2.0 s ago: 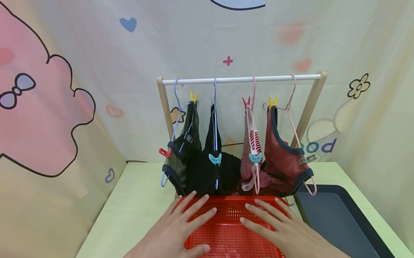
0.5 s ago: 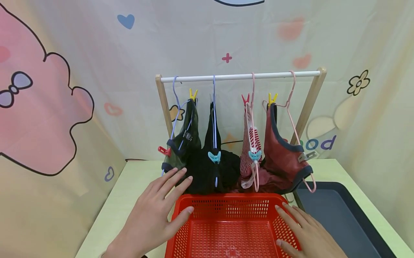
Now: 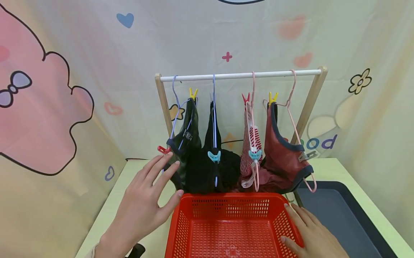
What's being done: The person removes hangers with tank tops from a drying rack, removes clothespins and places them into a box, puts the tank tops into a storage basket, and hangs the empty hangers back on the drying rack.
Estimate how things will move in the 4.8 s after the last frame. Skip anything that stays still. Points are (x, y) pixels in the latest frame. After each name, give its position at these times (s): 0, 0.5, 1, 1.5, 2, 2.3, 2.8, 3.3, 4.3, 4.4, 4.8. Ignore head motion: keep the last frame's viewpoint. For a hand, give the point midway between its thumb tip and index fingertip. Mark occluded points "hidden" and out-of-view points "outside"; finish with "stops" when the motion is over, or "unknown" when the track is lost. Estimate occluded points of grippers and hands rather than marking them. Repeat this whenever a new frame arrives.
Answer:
left hand: (185, 174) (169, 160) (162, 153) (166, 151) (174, 151) (176, 152) (177, 154) (176, 157) (176, 154) (176, 153) (172, 154)
right hand: (278, 216) (281, 215) (282, 218) (284, 220) (284, 219) (284, 219) (287, 221) (289, 227) stops

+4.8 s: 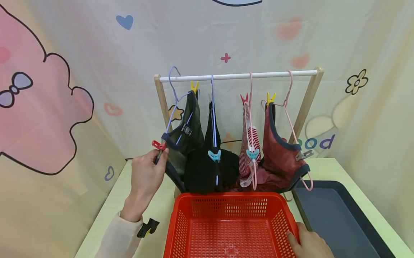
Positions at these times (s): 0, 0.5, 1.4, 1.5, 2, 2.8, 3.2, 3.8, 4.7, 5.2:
green tank top: (181, 143) (179, 145) (176, 155) (175, 156) (174, 160) (171, 166) (171, 168) (170, 170) (169, 177) (169, 180)
blue plastic hanger: (174, 110) (171, 109) (166, 119) (166, 120) (162, 125) (156, 132) (157, 136) (154, 136) (153, 142) (151, 143)
red clothespin: (158, 145) (153, 149) (144, 170) (143, 172) (138, 182) (126, 193) (122, 197) (112, 193) (105, 202) (100, 204)
yellow clothespin: (195, 87) (194, 84) (192, 88) (191, 88) (190, 92) (188, 97) (196, 99) (199, 100) (204, 101) (210, 101)
left hand: (171, 154) (167, 157) (159, 176) (158, 178) (155, 183) (144, 191) (141, 194) (133, 192) (127, 198) (123, 202)

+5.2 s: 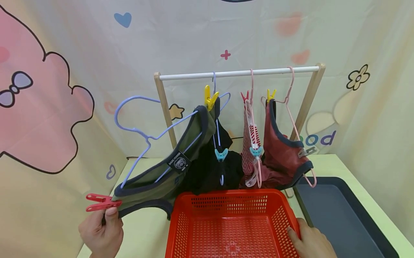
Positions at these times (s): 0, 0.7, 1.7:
green tank top: (171, 178) (174, 179) (193, 178)
blue plastic hanger: (153, 141) (158, 143) (184, 152)
red clothespin: (103, 202) (102, 205) (118, 198)
yellow clothespin: (211, 98) (222, 99) (255, 121)
left hand: (126, 200) (124, 203) (134, 205)

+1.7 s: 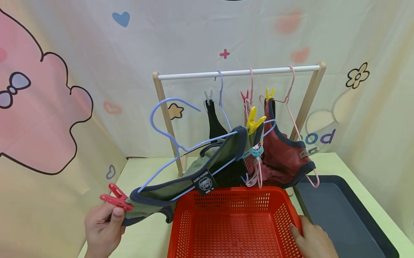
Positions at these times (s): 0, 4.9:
green tank top: (193, 178) (205, 188)
blue plastic hanger: (183, 152) (208, 177)
red clothespin: (117, 199) (136, 204)
yellow clothespin: (254, 121) (292, 162)
left hand: (134, 206) (146, 211)

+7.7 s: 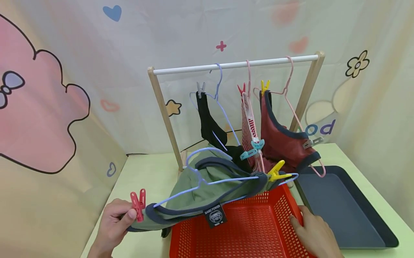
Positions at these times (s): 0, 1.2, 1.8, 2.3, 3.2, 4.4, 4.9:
yellow clothespin: hidden (288, 182) (281, 176) (279, 172) (275, 170) (278, 179) (278, 180)
right hand: (289, 209) (290, 207) (289, 208) (290, 208) (290, 209) (294, 202) (285, 182)

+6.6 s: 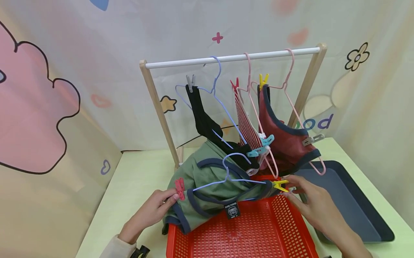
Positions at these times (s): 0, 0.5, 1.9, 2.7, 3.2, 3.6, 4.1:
yellow clothespin: (280, 186) (282, 186) (288, 184) (310, 188) (326, 187) (326, 180) (325, 180)
right hand: (280, 183) (283, 184) (291, 181) (307, 183) (317, 181) stops

